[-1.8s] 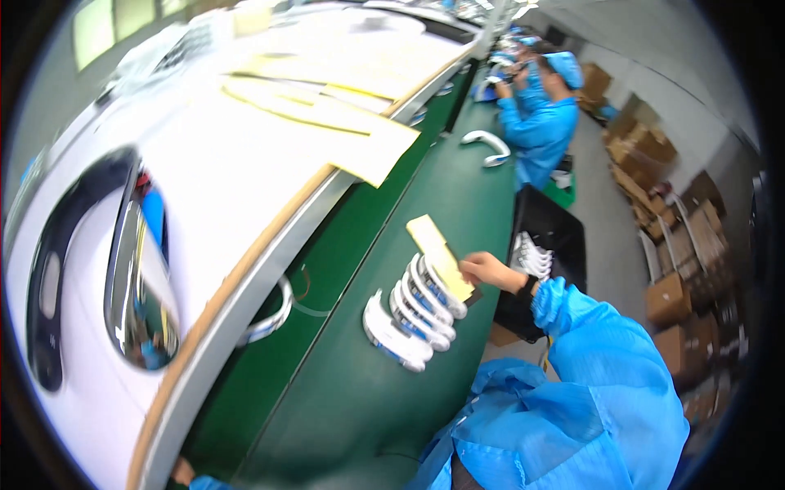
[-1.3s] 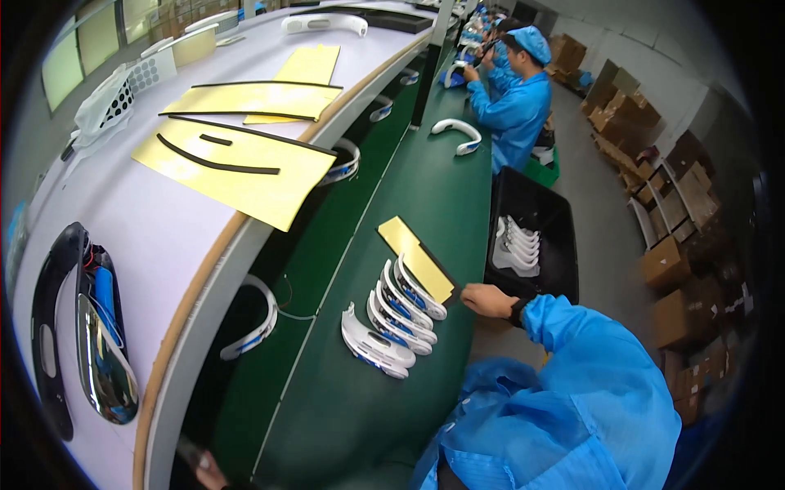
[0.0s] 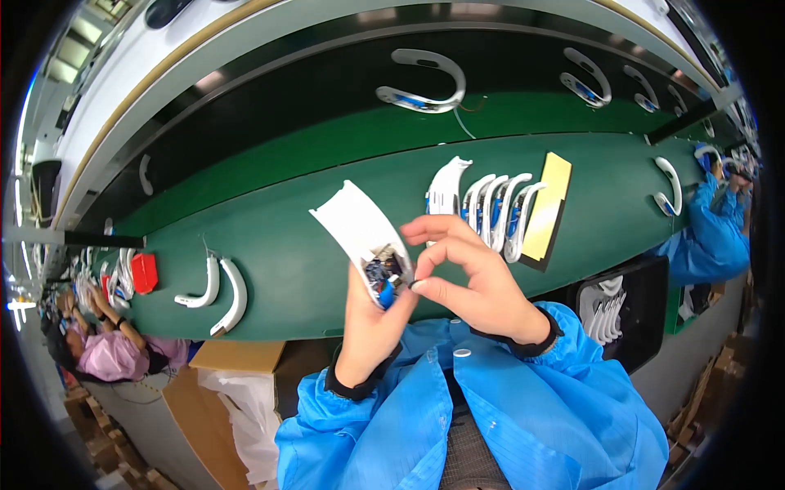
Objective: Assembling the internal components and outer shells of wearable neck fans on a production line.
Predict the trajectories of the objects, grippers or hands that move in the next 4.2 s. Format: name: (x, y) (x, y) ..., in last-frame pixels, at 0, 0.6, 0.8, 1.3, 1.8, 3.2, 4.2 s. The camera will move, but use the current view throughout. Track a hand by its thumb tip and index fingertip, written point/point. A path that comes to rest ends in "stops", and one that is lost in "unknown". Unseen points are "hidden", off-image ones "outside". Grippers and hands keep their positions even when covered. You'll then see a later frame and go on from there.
white fan shell with circuit board: (364, 241) (323, 257) (325, 253) (325, 236) (382, 274) (434, 316) (413, 99)
curved white fan arm with wires: (235, 298) (235, 298) (235, 298) (235, 298) (231, 284) (331, 336) (428, 56)
left hand: (409, 282)/(386, 246) (389, 294)/(369, 260) (389, 294)/(371, 260) (379, 281)/(362, 245) (248, 275)/(218, 264) (356, 296)/(369, 259) (215, 185)/(206, 184)
right hand: (420, 285)/(423, 273) (376, 305)/(376, 295) (374, 301)/(377, 291) (366, 277)/(365, 231) (399, 259)/(397, 231) (388, 278)/(393, 258) (402, 134)/(400, 140)

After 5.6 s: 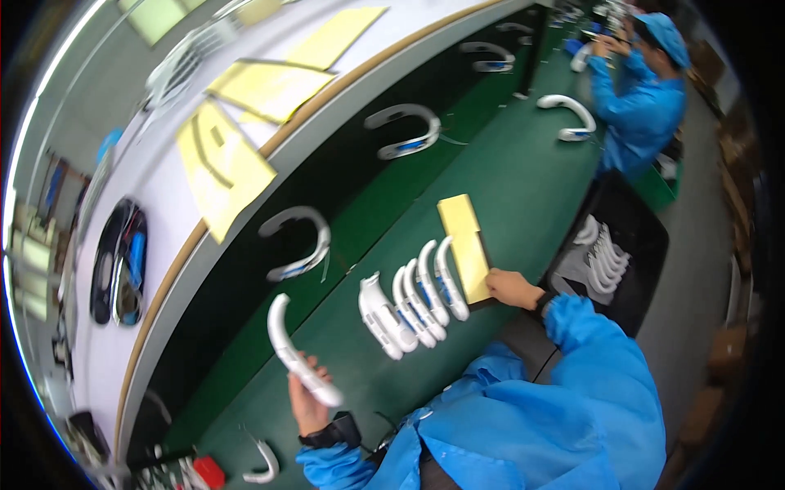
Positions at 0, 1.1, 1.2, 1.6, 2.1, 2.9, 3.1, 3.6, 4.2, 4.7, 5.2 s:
white fan shell with circuit board: (294, 355) (296, 413) (296, 413) (292, 412) (347, 417) (377, 425) (395, 416) (395, 423) (292, 313) (275, 289) (275, 289)
curved white fan arm with wires: (269, 463) (269, 463) (269, 463) (269, 463) (264, 467) (305, 460) (321, 462) (331, 474) (279, 256) (269, 243) (269, 243)
left hand: (290, 375)/(298, 355) (343, 418)/(310, 398) (342, 418)/(309, 399) (338, 425)/(304, 408) (269, 449)/(250, 447) (288, 431)/(282, 402) (310, 425)/(312, 399) (326, 443)/(327, 412) outside/(266, 489) (290, 454)/(291, 439) (495, 408)/(498, 393)
right hand: (489, 291)/(490, 288) (330, 433)/(327, 426) (329, 433)/(326, 427) (321, 436)/(307, 419) (339, 397)/(325, 378) (318, 414)/(297, 386) (333, 407)/(318, 382) (341, 416)/(340, 402) (295, 284)/(308, 286) (331, 369)/(335, 383) (546, 421)/(548, 422)

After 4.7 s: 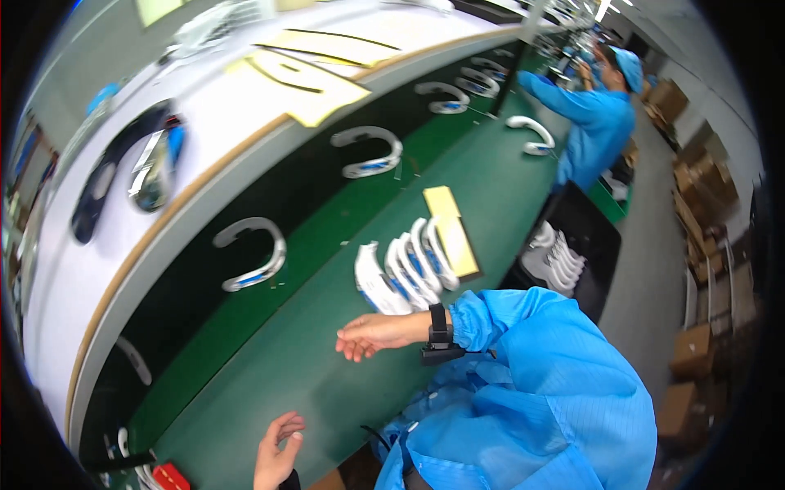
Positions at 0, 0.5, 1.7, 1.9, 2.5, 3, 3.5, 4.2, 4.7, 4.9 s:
bunch of curved white fan arms: (561, 263) (561, 263) (561, 263) (562, 270) (559, 273) (572, 264) (572, 266) (577, 263) (601, 235) (612, 225)
left hand: (297, 434)/(294, 417) (504, 358)/(502, 348) (556, 239)/(556, 231) (558, 260)/(562, 251) (557, 274)/(565, 263) (566, 265)/(566, 257) (568, 273)/(559, 265) (575, 266)/(559, 268) (583, 252)/(575, 253) (589, 244)/(578, 250)
right hand: (339, 330)/(341, 348) (527, 409)/(528, 411) (556, 284)/(554, 286) (545, 298)/(544, 307) (543, 296)/(542, 302) (561, 284)/(557, 288) (564, 280)/(555, 280) (561, 274)/(552, 278) (586, 252)/(584, 260) (603, 248)/(599, 253)

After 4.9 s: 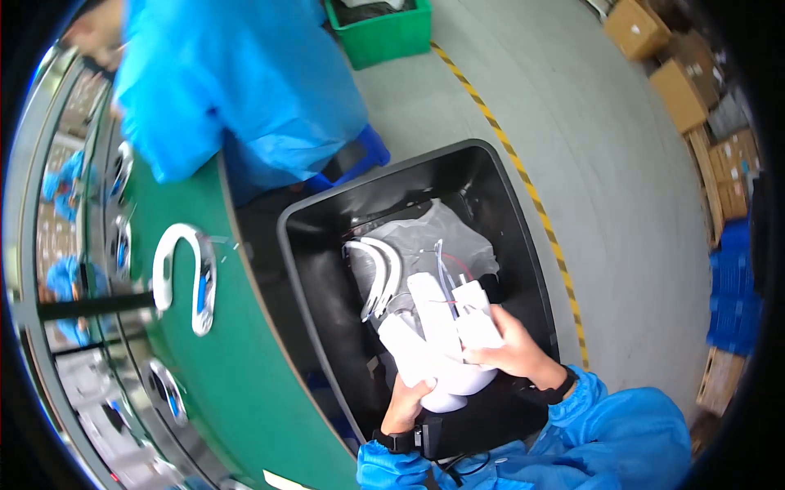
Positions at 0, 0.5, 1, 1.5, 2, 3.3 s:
bunch of curved white fan arms: (442, 337) outside outside outside outside outside
pair of curved white fan arms: (381, 274) (381, 274) (381, 274) (381, 274) (381, 274) (460, 200)
left hand: (432, 380)/(429, 352) (480, 489)/(453, 457) outside outside outside outside
right hand: (468, 353)/(471, 317) (493, 472)/(476, 426) outside outside (339, 472)/(338, 470) (453, 197)/(450, 200)

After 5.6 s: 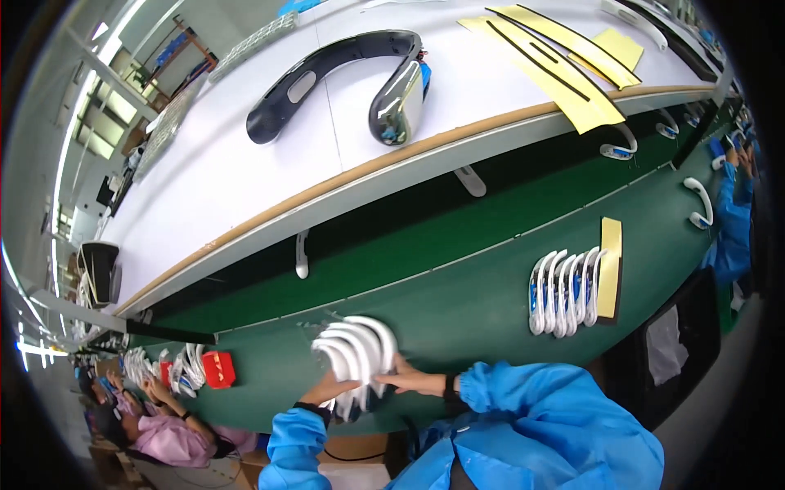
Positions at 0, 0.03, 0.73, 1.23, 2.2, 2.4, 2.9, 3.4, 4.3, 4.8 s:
bunch of curved white fan arms: (356, 355) (347, 358) (308, 366) stops
white fan shell with circuit board: (302, 254) (302, 254) (302, 254) hidden hidden hidden (391, 265) (483, 326) (457, 360) (457, 349)
left hand: (358, 386)/(350, 365) (347, 385)/(340, 367) (415, 244)/(404, 234) (494, 188)/(469, 169) (369, 285)/(358, 275) (361, 287)/(353, 279) (373, 260)/(393, 255) (507, 355)/(485, 333) (496, 383)/(468, 360) (494, 378)/(465, 353)
right hand: (378, 380)/(390, 358) (367, 379)/(377, 360) (581, 273)/(579, 271) (607, 269)/(608, 266) (576, 308)/(579, 306) (548, 363)/(557, 354) (554, 316)/(555, 314) (525, 349)/(526, 340) (500, 391)/(503, 382) (487, 379)/(488, 357)

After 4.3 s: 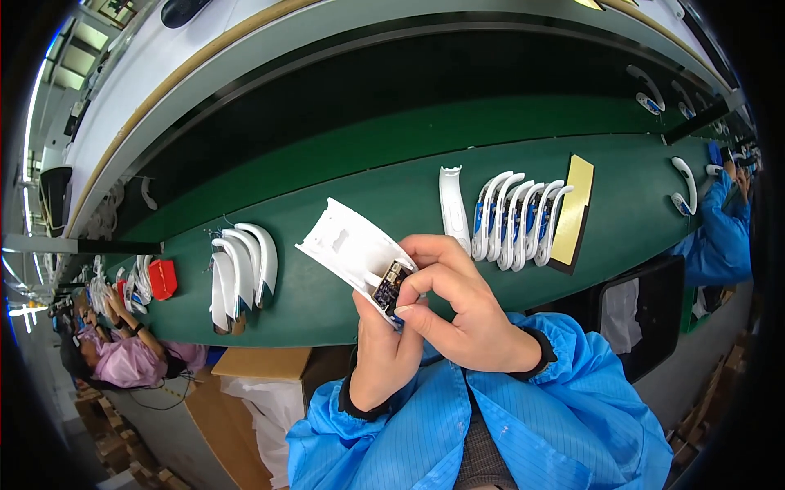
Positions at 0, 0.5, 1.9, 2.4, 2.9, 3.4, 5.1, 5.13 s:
white fan shell with circuit board: (362, 260) (363, 240) (486, 293) (508, 307) (527, 188) (527, 77) stops
curved white fan arm with wires: hidden hidden (363, 289) (384, 314) (451, 126) hidden (561, 46) (561, 46)
white fan shell with circuit board: (454, 208) (454, 208) (454, 208) (454, 208) (454, 208) (453, 217) (411, 224) (407, 224)
left hand: (412, 302)/(381, 265) (413, 296)/(381, 257) (355, 234)/(361, 214) (393, 254)/(394, 238) (385, 182)/(390, 177) (450, 230)/(440, 227) (398, 253)/(410, 240) (394, 251)/(404, 239)
right hand: (406, 312)/(411, 301) (397, 293)/(400, 263) (422, 239)/(428, 192) (439, 257)/(447, 242) (516, 155)/(524, 160) (509, 113)/(508, 121) (490, 168)/(480, 168) (481, 173)/(471, 172)

